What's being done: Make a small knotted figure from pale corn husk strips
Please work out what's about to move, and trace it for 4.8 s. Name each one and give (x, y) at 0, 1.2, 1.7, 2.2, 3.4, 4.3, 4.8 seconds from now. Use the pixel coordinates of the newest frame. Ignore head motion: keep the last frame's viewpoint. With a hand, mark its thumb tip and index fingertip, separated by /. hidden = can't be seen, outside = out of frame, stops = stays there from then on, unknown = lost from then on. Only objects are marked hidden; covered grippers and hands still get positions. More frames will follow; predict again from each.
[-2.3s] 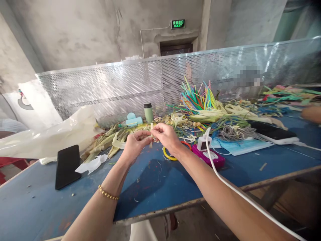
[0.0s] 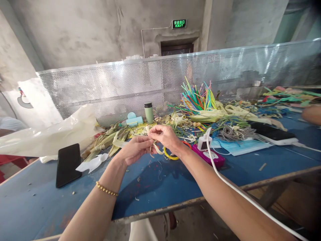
knotted pale corn husk strips: (151, 140) (146, 133) (145, 133) (146, 133) (146, 131) (148, 136) (150, 134)
left hand: (156, 141)/(157, 147) (148, 133)/(146, 133) (148, 133)/(145, 135) (148, 133)/(145, 136) (151, 132)/(148, 134) (156, 140)/(156, 138) (155, 136)/(154, 136)
right hand: (148, 135)/(150, 137) (147, 135)/(149, 138) (148, 135)/(148, 137) (149, 135)/(148, 137) (149, 131)/(149, 133) (150, 132)/(150, 136) (151, 129)/(152, 132)

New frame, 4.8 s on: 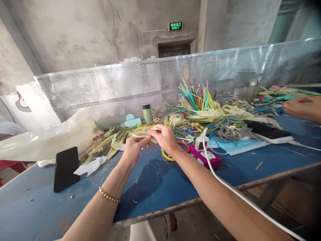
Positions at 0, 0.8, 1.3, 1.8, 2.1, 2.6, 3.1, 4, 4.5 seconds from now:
knotted pale corn husk strips: (147, 136) (147, 136) (147, 138) (146, 137) (147, 137) (146, 136) (143, 135) (141, 135) (139, 135)
left hand: (152, 137)/(152, 137) (150, 137)/(151, 138) (150, 140)/(147, 140) (151, 139)/(149, 139) (149, 137)/(150, 139) (151, 137)/(150, 137) (144, 134)/(144, 135) (141, 136)/(141, 134) (140, 136)/(138, 133)
right hand: (148, 130)/(150, 134) (149, 131)/(151, 135) (147, 134)/(149, 138) (149, 132)/(150, 137) (150, 130)/(150, 134) (148, 132)/(153, 138) (149, 133)/(145, 131) (147, 132)/(144, 132) (144, 137)/(143, 141)

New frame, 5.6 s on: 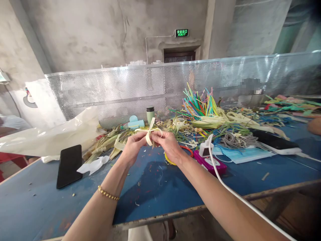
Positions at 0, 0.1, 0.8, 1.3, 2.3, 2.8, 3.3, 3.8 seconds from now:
left hand: (152, 137)/(154, 135) (152, 137)/(154, 134) (150, 136)/(150, 138) (154, 139)/(155, 140) (151, 136)/(151, 139) (149, 134)/(148, 142) (153, 137)/(152, 146) (151, 136)/(149, 145)
right hand: (150, 135)/(149, 139) (150, 136)/(149, 140) (161, 131)/(157, 130) (152, 138)/(152, 141) (149, 137)/(152, 142) (148, 137)/(150, 143) (153, 133)/(154, 137) (153, 136)/(152, 140)

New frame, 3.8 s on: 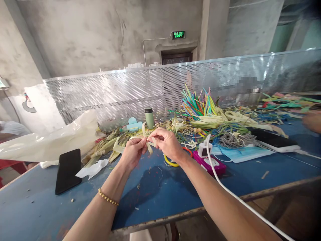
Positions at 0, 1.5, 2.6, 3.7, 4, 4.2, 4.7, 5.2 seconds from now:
knotted pale corn husk strips: (147, 139) (152, 143) (154, 148) stops
left hand: (149, 138)/(147, 147) (157, 144)/(156, 148) (162, 151)/(161, 154) (155, 143)/(158, 147) (157, 146)/(160, 148) (157, 146)/(160, 148) (157, 145)/(160, 147) (156, 144)/(158, 146)
right hand: (151, 138)/(150, 141) (152, 137)/(154, 141) (147, 144)/(152, 147) (151, 139)/(157, 143) (152, 138)/(157, 144) (152, 138)/(157, 144) (151, 137)/(158, 142) (152, 136)/(157, 141)

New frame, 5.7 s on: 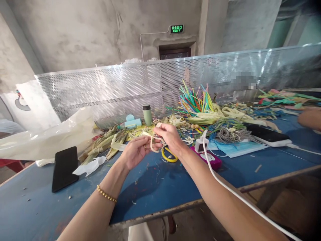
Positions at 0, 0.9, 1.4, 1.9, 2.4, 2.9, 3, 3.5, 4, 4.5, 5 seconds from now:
knotted pale corn husk strips: (152, 139) (148, 135) (142, 133) (143, 133) (143, 134) (146, 135) (146, 135) (145, 136) (144, 136) (145, 138) (147, 132)
left hand: (152, 140)/(155, 140) (150, 138)/(150, 139) (145, 136)/(145, 134) (146, 136)/(145, 136) (145, 135)/(143, 135) (147, 135)/(148, 136) (146, 134)/(148, 135) (150, 138)/(146, 140) (144, 134)/(145, 134) (143, 134)/(147, 134) (149, 136)/(151, 135)
right hand: (152, 128)/(158, 133) (155, 125)/(155, 129) (149, 134)/(149, 135) (148, 137)/(149, 142) (145, 139)/(150, 145) (149, 131)/(151, 135) (149, 131)/(153, 135) (148, 134)/(154, 140) (148, 131)/(150, 135) (145, 141)/(145, 144) (145, 133)/(146, 136)

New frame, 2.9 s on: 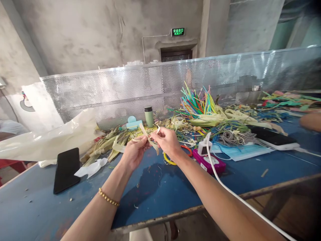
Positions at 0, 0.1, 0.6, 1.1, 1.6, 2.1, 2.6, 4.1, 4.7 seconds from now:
left hand: (149, 137)/(150, 138) (149, 136)/(151, 137) (152, 140)/(149, 142) (146, 136)/(147, 136) (146, 136)/(149, 136) (152, 138)/(154, 137) (147, 135)/(149, 135) (155, 143)/(155, 147) (157, 144)/(156, 143)
right hand: (151, 133)/(154, 137) (152, 133)/(155, 137) (150, 136)/(157, 143) (150, 133)/(152, 137) (147, 143)/(147, 146) (148, 135)/(148, 138) (158, 129)/(156, 133) (153, 134)/(153, 135) (159, 129)/(157, 130)

